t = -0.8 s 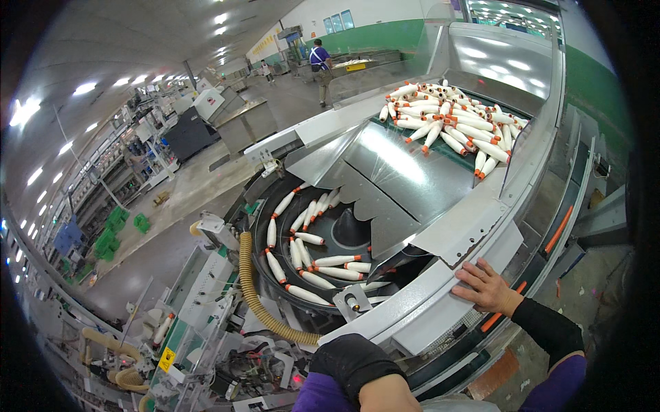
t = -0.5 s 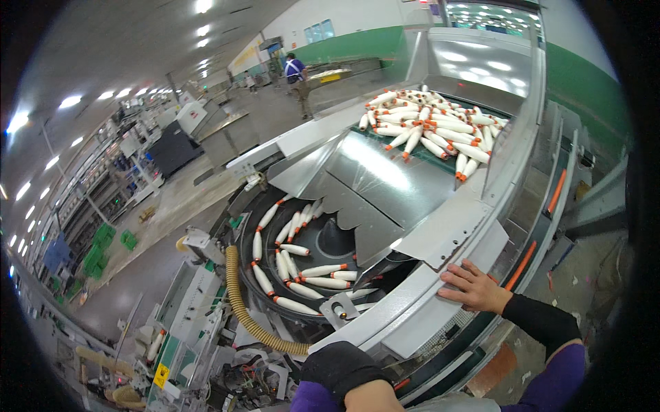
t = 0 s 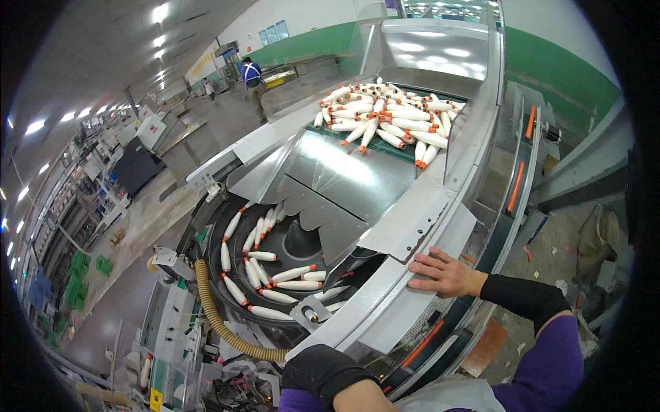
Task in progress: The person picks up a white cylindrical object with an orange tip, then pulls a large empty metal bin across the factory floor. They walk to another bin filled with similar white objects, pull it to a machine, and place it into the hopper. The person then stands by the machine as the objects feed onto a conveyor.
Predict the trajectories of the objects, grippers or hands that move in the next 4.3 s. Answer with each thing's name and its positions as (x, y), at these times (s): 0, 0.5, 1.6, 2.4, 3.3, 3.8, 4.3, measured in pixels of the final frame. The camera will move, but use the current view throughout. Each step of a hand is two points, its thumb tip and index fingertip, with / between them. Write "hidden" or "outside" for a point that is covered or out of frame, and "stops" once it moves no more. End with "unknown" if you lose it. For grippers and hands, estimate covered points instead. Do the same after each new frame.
right hand: (431, 283)/(409, 285) (427, 283)/(405, 288) (412, 290)/(391, 293) (412, 287)/(389, 292) (400, 285)/(378, 289) (405, 285)/(380, 287) (403, 290)/(383, 290)

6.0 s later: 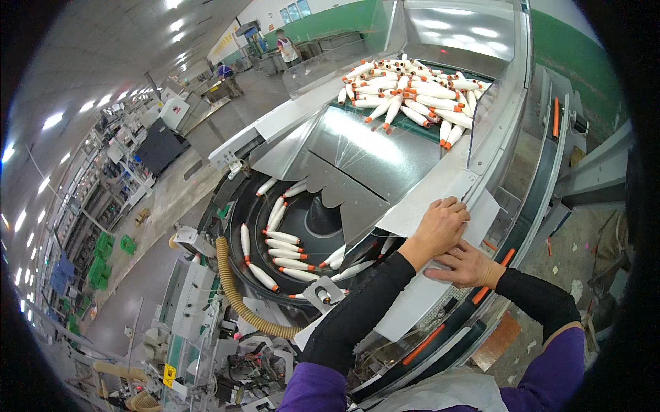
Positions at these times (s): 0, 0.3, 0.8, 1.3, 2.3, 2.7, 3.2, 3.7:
left hand: (464, 223)/(464, 220) (462, 223)/(464, 220) (462, 226)/(463, 220) (461, 225)/(463, 219) (443, 220)/(429, 203) (440, 243)/(422, 206) (410, 225)/(397, 202) (481, 322)/(475, 307)
right hand: (445, 274)/(427, 274) (444, 274)/(427, 273) (444, 274)/(426, 273) (442, 274)/(424, 275) (436, 270)/(420, 264) (462, 386)/(467, 380) outside (517, 396)/(515, 398)

